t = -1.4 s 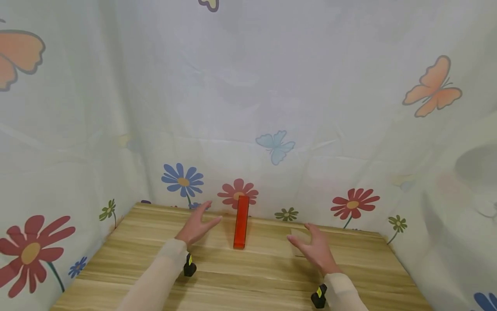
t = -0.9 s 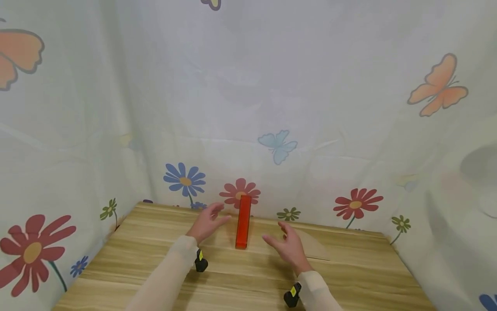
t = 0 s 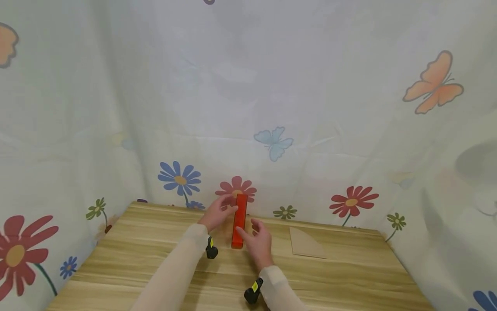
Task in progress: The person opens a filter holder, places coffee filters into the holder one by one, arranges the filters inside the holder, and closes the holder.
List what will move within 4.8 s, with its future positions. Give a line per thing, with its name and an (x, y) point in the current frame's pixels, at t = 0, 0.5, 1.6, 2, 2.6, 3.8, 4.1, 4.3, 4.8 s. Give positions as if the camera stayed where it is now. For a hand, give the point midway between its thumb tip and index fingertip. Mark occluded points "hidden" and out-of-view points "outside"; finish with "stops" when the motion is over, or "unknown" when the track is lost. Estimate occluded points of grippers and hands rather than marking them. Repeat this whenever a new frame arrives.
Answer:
orange filter holder with hinged translucent lid: (239, 221) (240, 220) (240, 220) (241, 223) (242, 229) (245, 252) (246, 257) (247, 260) (248, 264)
left hand: (242, 199) (248, 199) (248, 202) (250, 204) (248, 208) (251, 234) (251, 241) (251, 246) (249, 253)
right hand: (248, 221) (244, 222) (239, 224) (240, 226) (243, 231) (249, 253) (250, 258) (250, 260) (252, 264)

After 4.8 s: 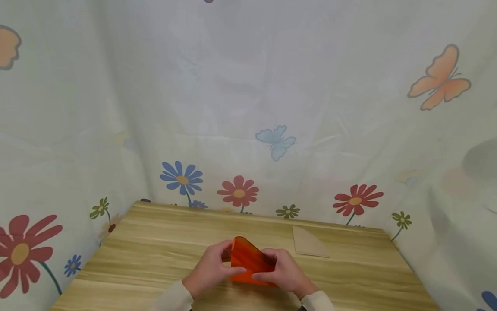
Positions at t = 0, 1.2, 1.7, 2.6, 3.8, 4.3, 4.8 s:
orange filter holder with hinged translucent lid: (251, 263) (246, 272) (246, 273) stops
left hand: (251, 253) (246, 269) stops
right hand: (254, 263) (250, 275) (249, 275) (238, 252) (240, 252) (251, 249) (264, 248)

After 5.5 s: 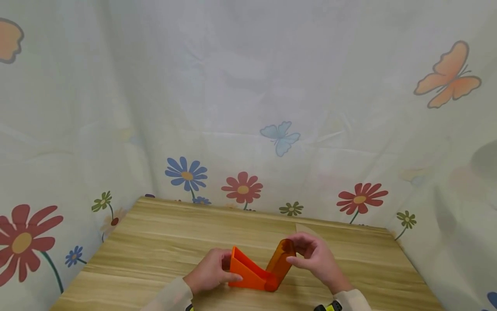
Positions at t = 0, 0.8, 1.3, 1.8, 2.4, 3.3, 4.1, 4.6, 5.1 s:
right hand: (288, 245) (302, 250) (309, 253) (312, 257) (313, 256) (317, 230) stops

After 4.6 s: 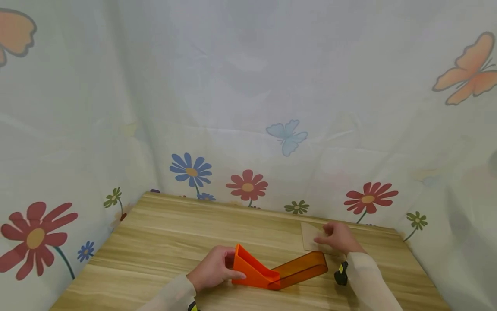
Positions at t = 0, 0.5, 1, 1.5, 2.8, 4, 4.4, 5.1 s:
brown paper coffee filter: (314, 238) (314, 238) (314, 238) (311, 236) (312, 235) (317, 235) (321, 231) (322, 228)
right hand: (320, 231) (319, 232) (319, 233) (319, 237) (318, 231) (322, 231) (325, 226) (332, 225)

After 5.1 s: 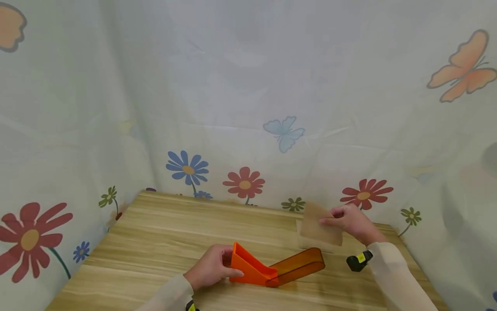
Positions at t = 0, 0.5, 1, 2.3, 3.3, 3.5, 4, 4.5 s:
brown paper coffee filter: (319, 225) (308, 224) (291, 229) (264, 248) (256, 256) (255, 256) (252, 258) (251, 259)
right hand: (328, 222) (318, 223) (300, 227) (271, 245) (264, 252) (263, 253) (262, 258) (262, 262)

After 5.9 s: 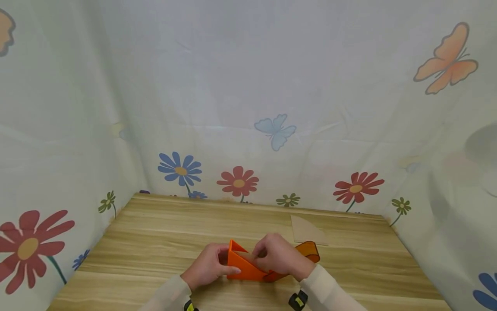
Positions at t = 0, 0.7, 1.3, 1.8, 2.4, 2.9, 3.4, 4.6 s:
right hand: (256, 261) (260, 253) (287, 219) (304, 208) (308, 217) (310, 226) stops

